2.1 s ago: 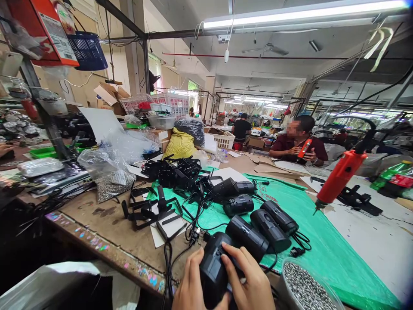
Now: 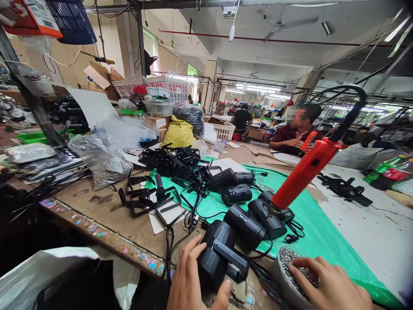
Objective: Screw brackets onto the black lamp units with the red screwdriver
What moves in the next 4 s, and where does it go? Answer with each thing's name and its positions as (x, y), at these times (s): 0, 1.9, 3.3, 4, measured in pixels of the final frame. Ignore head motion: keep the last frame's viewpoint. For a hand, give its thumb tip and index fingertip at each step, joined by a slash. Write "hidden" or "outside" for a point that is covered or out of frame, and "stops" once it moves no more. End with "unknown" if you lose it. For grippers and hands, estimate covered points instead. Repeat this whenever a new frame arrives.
red electric screwdriver: (305, 174) (288, 167) (281, 193) (242, 187)
left hand: (215, 277)/(205, 248) (209, 267)/(220, 266) (220, 266)/(210, 229) (220, 268)/(211, 230)
right hand: (288, 266)/(291, 270) (265, 171)/(262, 168) (242, 204)/(251, 194) (217, 206)/(222, 197)

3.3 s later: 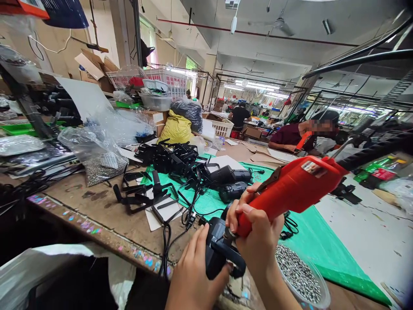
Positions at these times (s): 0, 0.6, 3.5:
black lamp unit: (215, 247) (217, 250) (52, 307)
red electric screwdriver: (287, 193) (244, 184) hidden
left hand: (217, 261)/(207, 225) (216, 263)/(208, 226) (63, 277)/(60, 266)
right hand: (242, 202)/(250, 192) (216, 204)/(221, 194) (173, 253)/(173, 242)

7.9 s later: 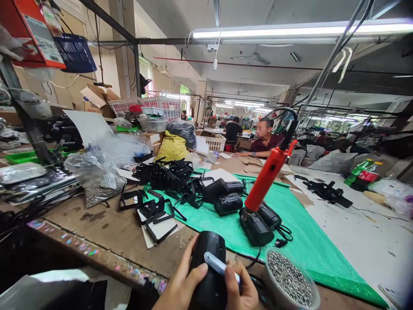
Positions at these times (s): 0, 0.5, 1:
black lamp unit: (209, 269) (201, 259) (199, 258)
black U-shaped bracket: (221, 268) (211, 261) (208, 264)
left hand: (202, 259)/(200, 234) (205, 270)/(195, 228) (199, 270)/(191, 230)
right hand: (226, 263)/(225, 283) (210, 255)/(218, 274) (205, 256)/(211, 274)

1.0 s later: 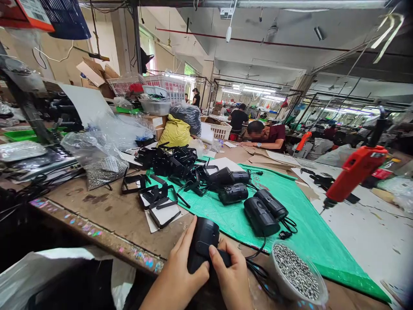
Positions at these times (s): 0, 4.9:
black lamp unit: (203, 246) (192, 246)
black U-shaped bracket: (213, 253) (207, 247)
red electric screwdriver: (354, 174) (350, 219)
right hand: (210, 246)/(216, 262) (306, 220)/(308, 207)

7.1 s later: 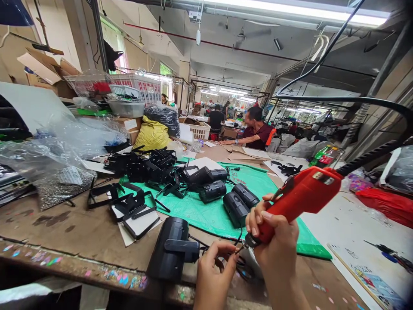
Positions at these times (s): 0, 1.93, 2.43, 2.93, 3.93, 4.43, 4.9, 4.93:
red electric screwdriver: (296, 201) (276, 189) (282, 243) (283, 246) (297, 239) (295, 230) (271, 204) (270, 205)
small silver screw: (237, 251) hidden hidden hidden (224, 289) (225, 284) (202, 256) (200, 257)
right hand: (262, 209)/(266, 199) (242, 204)/(246, 191) (248, 248)/(252, 238) (247, 249)/(253, 238) (257, 252)/(259, 236) (256, 245)/(257, 228) (247, 220)/(247, 202) (245, 220)/(245, 203)

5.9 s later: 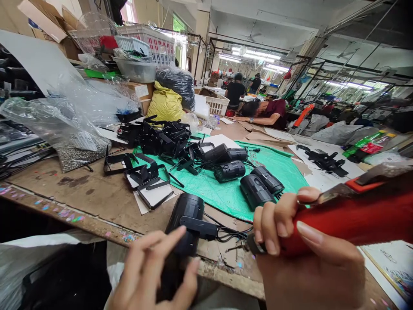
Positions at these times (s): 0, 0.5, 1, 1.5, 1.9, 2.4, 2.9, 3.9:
black lamp unit: (185, 224) (186, 226) (188, 226) (188, 225) (188, 225) (188, 225) (186, 225) (176, 229)
red electric screwdriver: (348, 217) (301, 188) (269, 181) (254, 177) (250, 175) (247, 176) (225, 137) (349, 151)
small silver screw: (228, 250) (209, 217) (191, 210) hidden hidden hidden hidden hidden
left hand: (187, 249)/(173, 222) (199, 246)/(193, 223) (197, 246)/(199, 226) (196, 245)/(198, 225) (196, 244)/(198, 225) (198, 244)/(198, 224) (196, 242)/(197, 223) (165, 217)/(159, 209)
right hand: (303, 223)/(305, 197) (266, 193)/(274, 173) (237, 190)/(246, 166) (218, 189)/(227, 168) (213, 186)/(224, 169) (210, 188)/(220, 170) (179, 183)/(183, 169) (211, 254)/(201, 238)

